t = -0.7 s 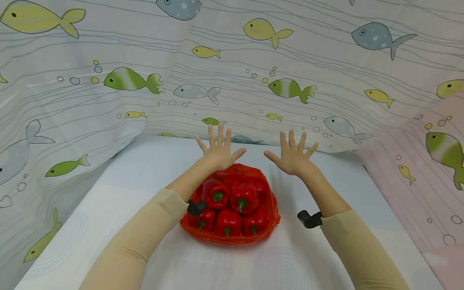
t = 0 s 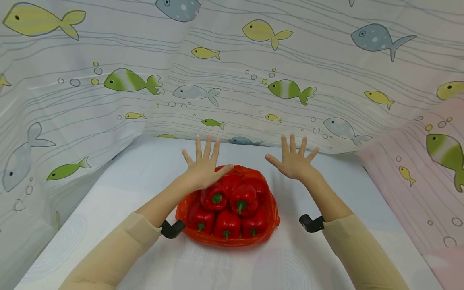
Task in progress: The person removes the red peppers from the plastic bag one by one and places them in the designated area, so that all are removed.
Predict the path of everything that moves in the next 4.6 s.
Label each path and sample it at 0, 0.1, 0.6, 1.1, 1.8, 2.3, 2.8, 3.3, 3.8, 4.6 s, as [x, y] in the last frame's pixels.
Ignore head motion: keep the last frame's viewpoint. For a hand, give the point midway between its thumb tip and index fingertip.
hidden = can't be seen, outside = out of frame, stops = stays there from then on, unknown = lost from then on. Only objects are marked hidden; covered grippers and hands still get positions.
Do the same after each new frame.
left hand: [221, 151] [218, 152] [208, 157] [202, 178] [193, 203] [190, 209] unknown
right hand: [272, 146] [272, 146] [273, 150] [271, 155] [269, 163] [260, 169] [244, 175] [238, 189] [232, 191] [235, 194]

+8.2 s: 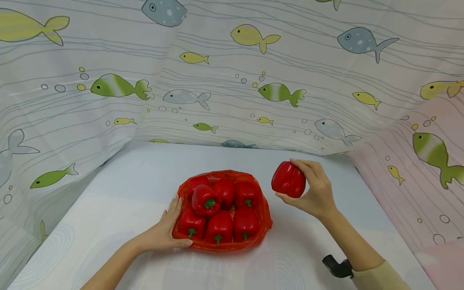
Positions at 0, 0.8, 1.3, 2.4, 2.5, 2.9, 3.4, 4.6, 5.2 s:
red bell pepper: [289, 180] [299, 177] [301, 176] [283, 179] [282, 179] [279, 181] stops
right hand: [282, 176] [293, 173] [296, 173] [276, 177] [275, 177] [272, 176] [273, 175] [279, 171] [270, 171]

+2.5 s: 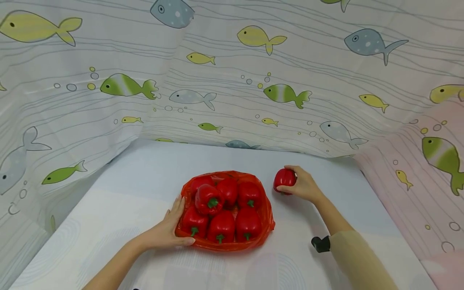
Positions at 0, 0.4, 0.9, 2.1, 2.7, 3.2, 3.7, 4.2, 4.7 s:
right hand: [279, 178] [275, 177] [276, 176] [282, 172] [273, 172] [264, 172] [254, 175] [242, 178] [230, 179]

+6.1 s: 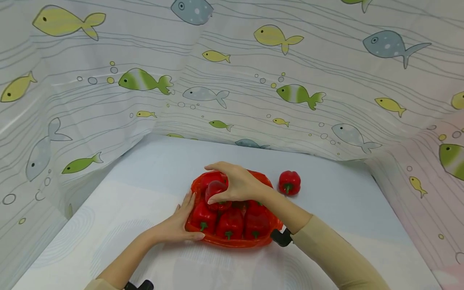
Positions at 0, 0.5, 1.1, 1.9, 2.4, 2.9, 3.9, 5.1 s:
red bell pepper: [219, 196] [219, 196] [219, 196] [223, 190] [239, 180] [251, 176] [282, 169] [305, 170]
right hand: [202, 185] [202, 189] [203, 195] [211, 189] [228, 180] [241, 176] [273, 168] [298, 169]

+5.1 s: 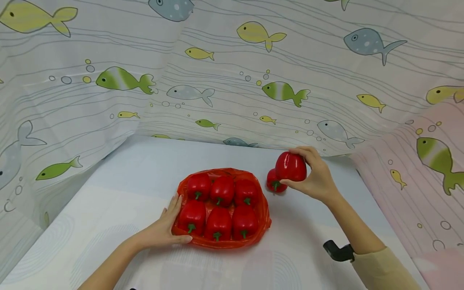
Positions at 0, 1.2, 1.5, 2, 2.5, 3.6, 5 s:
red bell pepper: [291, 168] [306, 172] [306, 174] [304, 182] [302, 185] [297, 185] [297, 185]
right hand: [283, 167] [300, 168] [300, 170] [297, 176] [295, 178] [295, 178] [271, 176]

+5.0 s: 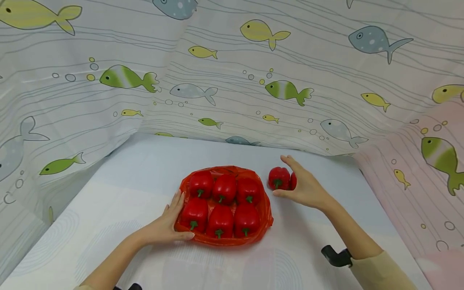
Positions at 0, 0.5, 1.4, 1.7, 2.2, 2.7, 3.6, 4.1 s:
right hand: [273, 175] [261, 173] [228, 177] [217, 176] [202, 175] [188, 183] [183, 212] [181, 212]

